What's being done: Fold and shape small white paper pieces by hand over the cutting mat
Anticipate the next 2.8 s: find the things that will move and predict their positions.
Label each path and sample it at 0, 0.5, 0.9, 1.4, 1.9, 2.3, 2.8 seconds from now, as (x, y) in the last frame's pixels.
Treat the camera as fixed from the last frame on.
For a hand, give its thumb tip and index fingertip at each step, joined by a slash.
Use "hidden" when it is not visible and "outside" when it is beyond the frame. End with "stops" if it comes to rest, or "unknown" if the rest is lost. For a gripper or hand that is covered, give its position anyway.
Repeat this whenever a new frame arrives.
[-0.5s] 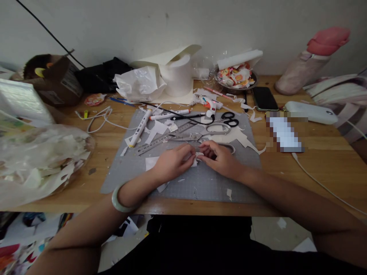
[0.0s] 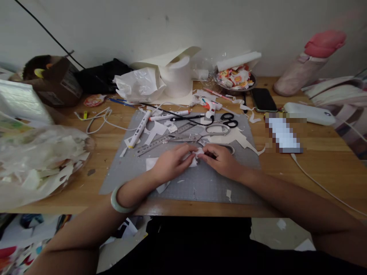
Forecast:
left hand: (194, 156)/(197, 153) (196, 157)/(197, 156) (194, 154)/(194, 152) (197, 166)/(198, 156) (198, 166)/(198, 166) (201, 172)/(198, 173) (198, 165)/(198, 169)
right hand: (199, 155)/(203, 158) (199, 155)/(201, 158) (202, 151)/(201, 148) (202, 154)/(199, 154) (196, 167)/(199, 164) (199, 163)/(205, 166) (198, 166)/(200, 162)

